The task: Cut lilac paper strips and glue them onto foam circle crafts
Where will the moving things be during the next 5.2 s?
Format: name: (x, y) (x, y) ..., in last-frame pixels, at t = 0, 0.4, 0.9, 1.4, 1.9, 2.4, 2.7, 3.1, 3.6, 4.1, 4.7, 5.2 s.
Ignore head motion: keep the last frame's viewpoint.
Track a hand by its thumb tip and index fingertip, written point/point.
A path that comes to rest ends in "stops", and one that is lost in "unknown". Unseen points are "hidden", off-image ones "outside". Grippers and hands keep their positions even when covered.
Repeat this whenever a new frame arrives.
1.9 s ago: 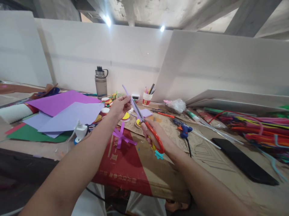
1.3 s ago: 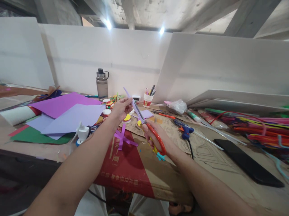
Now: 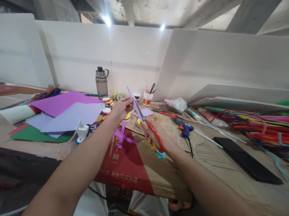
lilac paper strip: (133, 99) (133, 99) (133, 100) (131, 101) (133, 102) (133, 102) (132, 102) (134, 104) (134, 104) (134, 104) (135, 107) (135, 109)

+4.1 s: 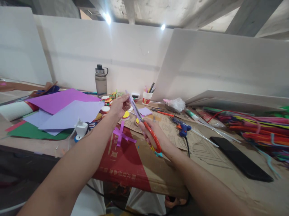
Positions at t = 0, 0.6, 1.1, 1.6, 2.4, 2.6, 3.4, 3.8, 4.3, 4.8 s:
lilac paper strip: (133, 103) (134, 106) (134, 108) (134, 110) (137, 113) (137, 114) (139, 115) (139, 115) (140, 116) (142, 116)
left hand: (130, 94)/(128, 97) (131, 96)/(129, 98) (131, 97)/(129, 99) (129, 96)/(128, 98) (134, 97)/(131, 100) (133, 98)/(132, 100) stops

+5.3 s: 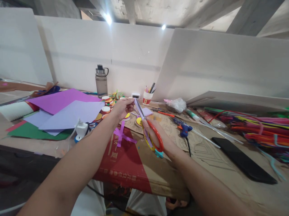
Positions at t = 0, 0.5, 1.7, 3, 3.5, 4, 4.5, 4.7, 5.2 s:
red and yellow handled scissors: (147, 121) (148, 121) (150, 122) (152, 126) (155, 115) (162, 113) (159, 115) (156, 119) (156, 119)
lilac paper strip: (142, 117) (142, 118) (143, 119) (144, 127) (133, 117) (134, 116) (135, 121) (135, 121) (133, 124)
lilac paper strip: hidden hidden hidden hidden (136, 126) (134, 121) (131, 125) (131, 124) (129, 128)
left hand: (135, 99)/(134, 101) (135, 100)/(134, 102) (136, 101)/(135, 103) (137, 103)/(136, 104) (127, 99)/(127, 100) (123, 98)/(126, 98) (124, 100)/(121, 101) (128, 104)/(127, 101) (129, 104)/(129, 102)
right hand: (142, 122)/(145, 128) (142, 120)/(145, 129) (142, 121)/(145, 129) (142, 121)/(146, 129) (145, 118)/(148, 122) (159, 120)/(161, 119) (156, 120)/(158, 119) (150, 122)/(152, 120) (150, 122)/(150, 121)

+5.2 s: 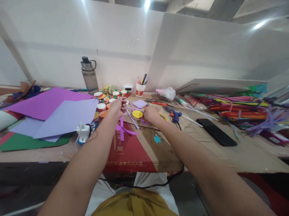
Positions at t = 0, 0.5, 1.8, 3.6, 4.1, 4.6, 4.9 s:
lilac paper strip: (129, 122) (123, 130) stops
lilac paper strip: hidden (148, 100) (135, 131) (135, 114) (131, 130) (131, 138) (139, 123)
left hand: (124, 99)/(125, 98) (126, 99)/(125, 99) (121, 95)/(121, 95) (122, 91)/(120, 95) (124, 104)/(119, 104) (117, 101)/(110, 101) (129, 95)/(126, 101)
right hand: (146, 114)/(145, 113) (147, 102)/(145, 105) (129, 113)/(128, 117) unknown

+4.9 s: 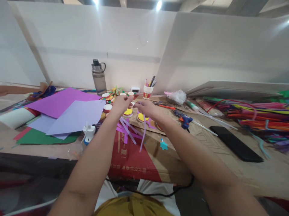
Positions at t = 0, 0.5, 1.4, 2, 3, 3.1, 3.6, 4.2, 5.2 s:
lilac paper strip: (144, 126) (155, 118) (146, 103) (155, 102) (158, 105) (158, 105) (159, 106) (154, 102) (142, 99)
left hand: (135, 97)/(133, 103) (161, 114)/(156, 116) (149, 101)/(146, 105) (156, 104)/(157, 109) (161, 111)/(157, 117) (162, 111)/(157, 117) (161, 111)/(157, 118) (152, 103)/(150, 107) (145, 97)/(143, 98)
right hand: (135, 105)/(136, 110) (157, 96)/(154, 98) (148, 110)/(146, 111) (154, 104)/(156, 107) (158, 101)/(157, 104) (159, 100)/(158, 104) (162, 99)/(162, 102) (162, 99)/(162, 101) (150, 109)/(151, 112)

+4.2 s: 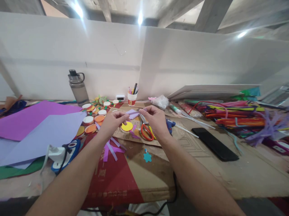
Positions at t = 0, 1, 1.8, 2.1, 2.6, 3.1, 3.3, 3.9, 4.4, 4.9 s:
red and yellow handled scissors: (144, 127) (144, 127) (145, 115) (135, 118) (139, 126) (138, 126) (138, 125) (137, 126) (136, 126) (139, 121)
lilac paper strip: (133, 113) (120, 111) (114, 109) (112, 107) (113, 109) (113, 109) (113, 109) (113, 110) (114, 113) (115, 120)
left hand: (130, 115)/(130, 119) (123, 109)/(121, 110) (118, 108)/(118, 108) (114, 107)/(113, 107) (115, 110)/(115, 111) (118, 114)/(116, 114) (119, 114)/(116, 114) (119, 114)/(116, 114) (118, 114)/(117, 115) (116, 109)/(115, 111)
right hand: (140, 110)/(141, 112) (130, 122)/(132, 123) (144, 118)/(146, 112) (134, 125)/(131, 115) (139, 128)/(146, 131) (139, 129)/(144, 131) (139, 129)/(143, 131) (137, 129)/(144, 132) (136, 128)/(143, 133) (137, 124)/(140, 127)

